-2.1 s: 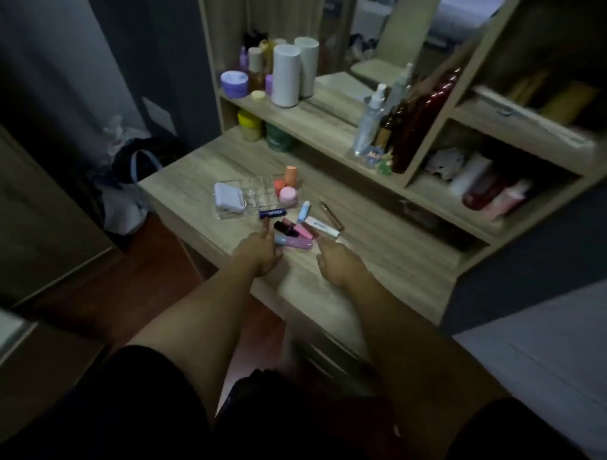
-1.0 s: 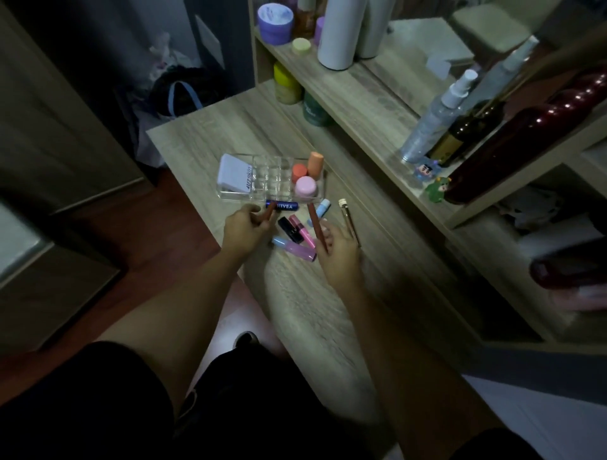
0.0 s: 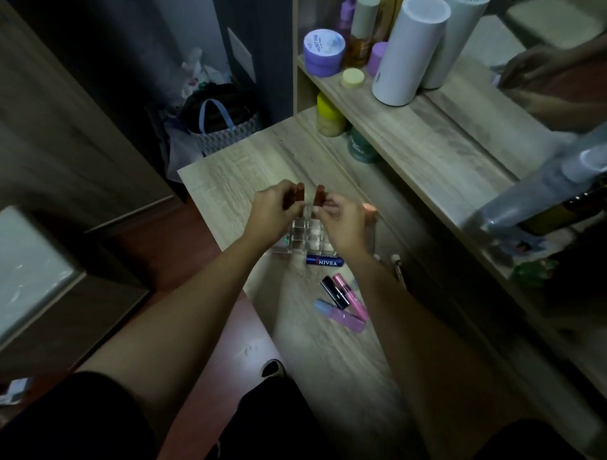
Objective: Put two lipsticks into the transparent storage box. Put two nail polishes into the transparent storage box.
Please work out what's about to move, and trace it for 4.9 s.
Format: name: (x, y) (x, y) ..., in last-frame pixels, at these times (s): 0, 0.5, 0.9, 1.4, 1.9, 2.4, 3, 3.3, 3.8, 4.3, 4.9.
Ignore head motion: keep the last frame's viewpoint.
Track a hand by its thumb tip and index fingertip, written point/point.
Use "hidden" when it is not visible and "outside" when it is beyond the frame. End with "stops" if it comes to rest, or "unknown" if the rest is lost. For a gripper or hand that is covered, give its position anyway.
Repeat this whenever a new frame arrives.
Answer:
purple tube with blue cap: (340, 316) (340, 316) (340, 316) (340, 316) (342, 318) (334, 332) (303, 233) (294, 226) (294, 223) (307, 242) (330, 274)
gold tube with silver cap: (398, 269) (398, 269) (398, 269) (398, 269) (397, 268) (385, 266) (360, 209) (342, 198) (333, 202) stops
left hand: (302, 201)/(296, 193) (301, 210)/(299, 197) (297, 211)/(291, 189) (310, 271)/(305, 255) (326, 318)/(326, 297) (312, 321)/(312, 306) (294, 223)/(289, 209) (287, 213)/(287, 204) (298, 225)/(293, 211) (302, 215)/(298, 195) (324, 265)/(314, 248)
right hand: (317, 211)/(320, 196) (314, 216)/(320, 199) (322, 210)/(329, 189) (362, 262)/(364, 243) (402, 284)/(404, 281) (391, 288)/(388, 271) (359, 217)/(360, 206) (341, 207)/(345, 196) (329, 214)/(335, 196) (336, 195)/(346, 174) (383, 256)/(387, 238)

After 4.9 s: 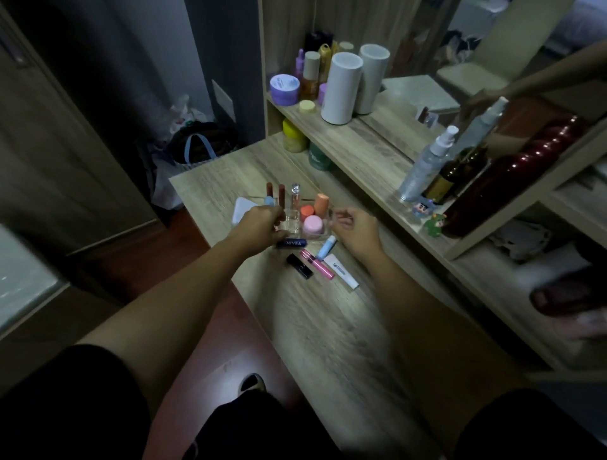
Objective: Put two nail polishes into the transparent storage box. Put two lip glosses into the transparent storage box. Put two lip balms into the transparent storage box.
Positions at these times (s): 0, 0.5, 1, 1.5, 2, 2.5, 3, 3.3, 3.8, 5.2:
pink lip gloss: (318, 264) (318, 264) (318, 264) (323, 271) (310, 242) (281, 197) (280, 198) (281, 202) (280, 203) (281, 207)
white squeeze tube: (341, 271) (341, 271) (338, 269) (339, 267) (335, 244) (302, 200) (297, 212) (297, 214) (296, 210) (294, 206)
dark blue Nivea lip balm: (291, 243) (291, 243) (291, 243) (291, 243) (291, 243) (291, 243) (291, 243) (291, 243) (291, 243) (281, 256)
left hand: (287, 233)/(280, 222) (322, 276)/(308, 264) (320, 258)/(297, 249) (325, 260)/(303, 247) (312, 226)/(302, 217) (281, 188)/(282, 182) (283, 194)/(283, 190) (283, 201)/(282, 192) (286, 203)/(282, 194) (277, 254)/(280, 247)
right hand: (332, 226)/(335, 214) (354, 278)/(355, 270) (344, 273)/(346, 265) (344, 272)/(345, 265) (336, 243)/(332, 236) (305, 203)/(303, 195) (300, 213)/(299, 207) (302, 215)/(303, 207) (304, 212)/(303, 204) (319, 255)/(325, 249)

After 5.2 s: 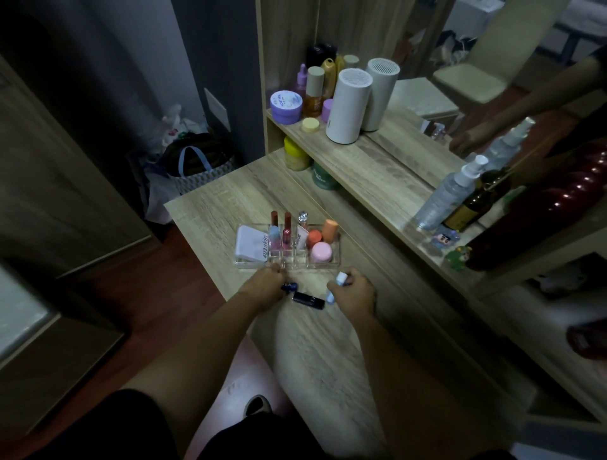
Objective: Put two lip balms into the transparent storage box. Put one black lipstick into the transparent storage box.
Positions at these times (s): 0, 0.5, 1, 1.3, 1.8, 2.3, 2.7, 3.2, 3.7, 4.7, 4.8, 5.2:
dark blue Nivea lip balm: (288, 286) (279, 266) (265, 252) (267, 249) (273, 254) stops
light blue lip balm: (337, 286) (323, 270) (305, 251) (301, 252) (290, 254) stops
black lipstick: (308, 301) (308, 301) (308, 301) (308, 301) (308, 301) (308, 301) (308, 301) (313, 268) (311, 249) (300, 253) stops
left hand: (285, 287)/(287, 277) (284, 270)/(275, 268) (273, 256)/(266, 254) (274, 256)/(270, 249) (277, 259)/(272, 250) (274, 260)/(270, 251) (276, 277)/(271, 277) (288, 296)/(289, 282) (293, 308)/(295, 280) (293, 307)/(295, 279) (294, 306)/(295, 278) (261, 280)/(234, 262)
right hand: (330, 286)/(336, 280) (320, 276)/(320, 263) (304, 262)/(309, 248) (295, 261)/(301, 249) (289, 262)/(291, 251) (298, 265)/(300, 255) (307, 289)/(307, 283) (306, 277)/(315, 260) (308, 256)/(316, 238) (298, 260)/(306, 248) (298, 260)/(306, 248) (313, 267)/(334, 246)

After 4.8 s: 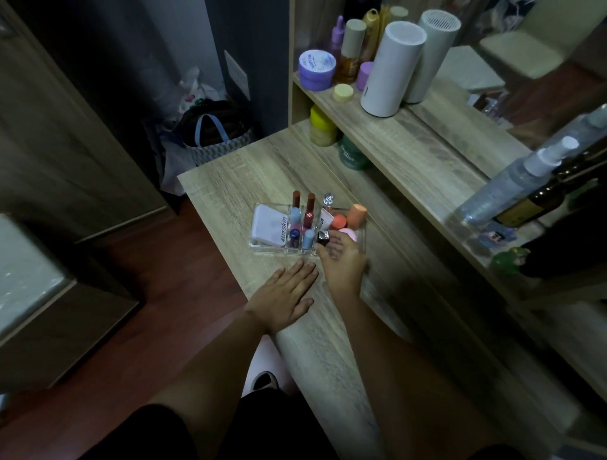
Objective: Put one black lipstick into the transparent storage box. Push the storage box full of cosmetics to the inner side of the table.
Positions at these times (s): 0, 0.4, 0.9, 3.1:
slim reddish-brown lipstick: (296, 199) (296, 199) (296, 199) (468, 311)
slim reddish-brown lipstick: (311, 203) (311, 203) (311, 203) (477, 326)
purple tube with blue cap: (295, 217) (295, 217) (296, 219) (447, 318)
gold tube with silver cap: (328, 201) (328, 201) (328, 201) (495, 344)
pink lip gloss: (308, 220) (308, 220) (308, 221) (455, 335)
white squeeze tube: (325, 220) (325, 220) (325, 220) (473, 351)
dark blue Nivea lip balm: (294, 238) (294, 238) (295, 239) (423, 327)
light blue lip balm: (308, 239) (308, 239) (309, 240) (434, 345)
black lipstick: (322, 239) (323, 240) (322, 241) (445, 361)
transparent storage box: (307, 231) (308, 232) (308, 233) (440, 338)
left hand: (312, 296)/(315, 266) (278, 266)/(250, 244) (286, 254)/(258, 218) (397, 326)/(412, 285)
right hand: (319, 246)/(328, 234) (335, 256)/(360, 234) (325, 260)/(359, 222) unknown

